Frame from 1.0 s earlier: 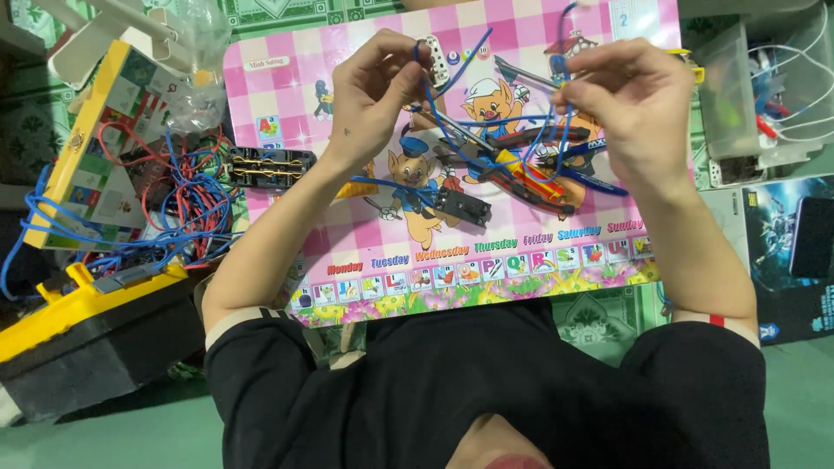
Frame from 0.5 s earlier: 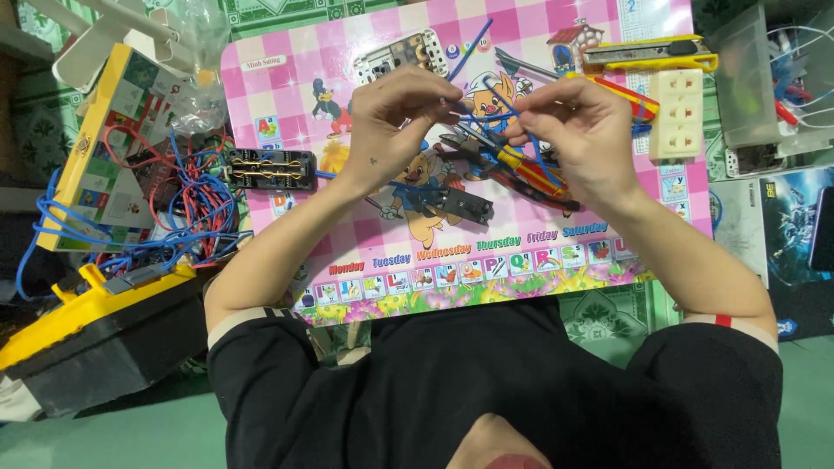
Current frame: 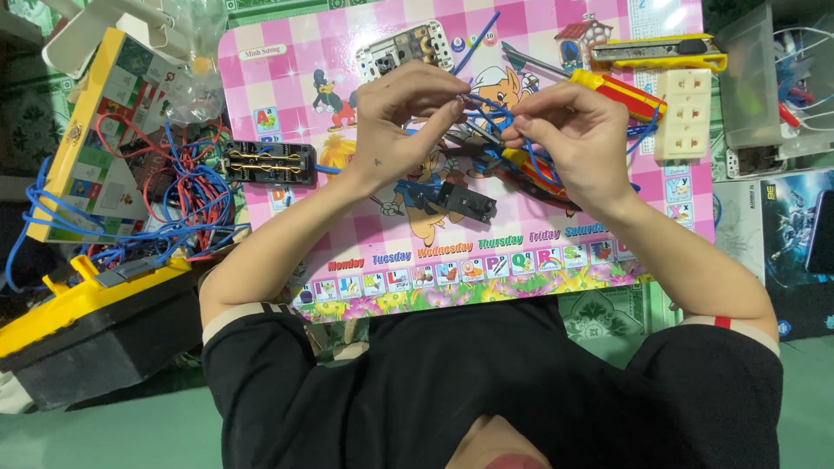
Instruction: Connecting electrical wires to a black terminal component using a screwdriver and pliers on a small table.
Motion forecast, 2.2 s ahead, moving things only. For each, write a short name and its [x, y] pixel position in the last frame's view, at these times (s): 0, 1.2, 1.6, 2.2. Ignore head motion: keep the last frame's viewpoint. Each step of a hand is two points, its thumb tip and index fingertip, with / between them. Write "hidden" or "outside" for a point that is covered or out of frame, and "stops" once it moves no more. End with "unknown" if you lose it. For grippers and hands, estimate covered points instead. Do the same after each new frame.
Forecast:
long blue wire: [502, 115] [567, 97] [580, 79] [521, 53]
right hand: [515, 118]/[519, 113] [574, 103]/[593, 111] [562, 98]/[601, 60] [570, 85]/[551, 77]

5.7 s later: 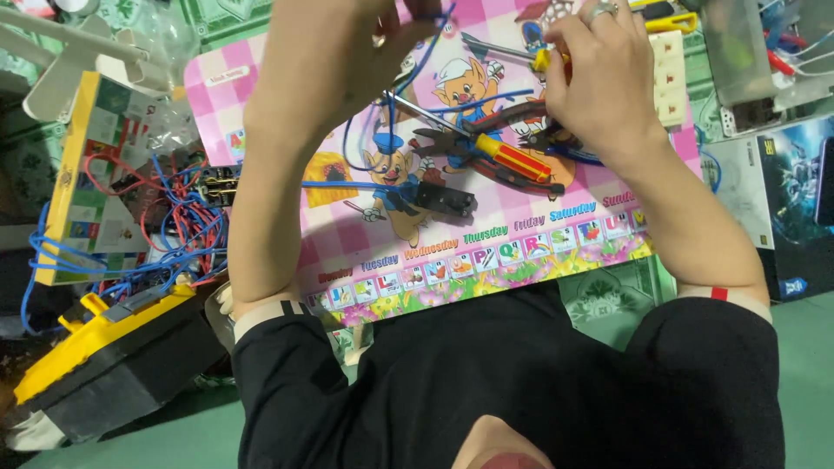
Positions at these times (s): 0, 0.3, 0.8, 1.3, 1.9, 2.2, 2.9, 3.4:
long blue wire: [371, 130] [373, 146] [373, 143] [382, 115] [438, 220] stops
blue-handled wire cutters: [554, 138] [555, 139] [558, 142] [570, 98] [489, 114] [483, 132] [478, 144] [474, 147]
left hand: [426, 28]/[410, 22] [442, 62]/[439, 47] [433, 101]/[419, 82] [455, 5]/[446, 12] [437, 130]/[430, 113] [418, 116]/[430, 110] [423, 121]/[437, 129] [426, 121]/[438, 130]
right hand: [558, 49]/[554, 36] [512, 101]/[511, 97] [554, 165]/[567, 116] [562, 112]/[545, 89] [501, 92]/[473, 86] [498, 129]/[455, 121] [485, 151]/[452, 139] [483, 147]/[449, 141]

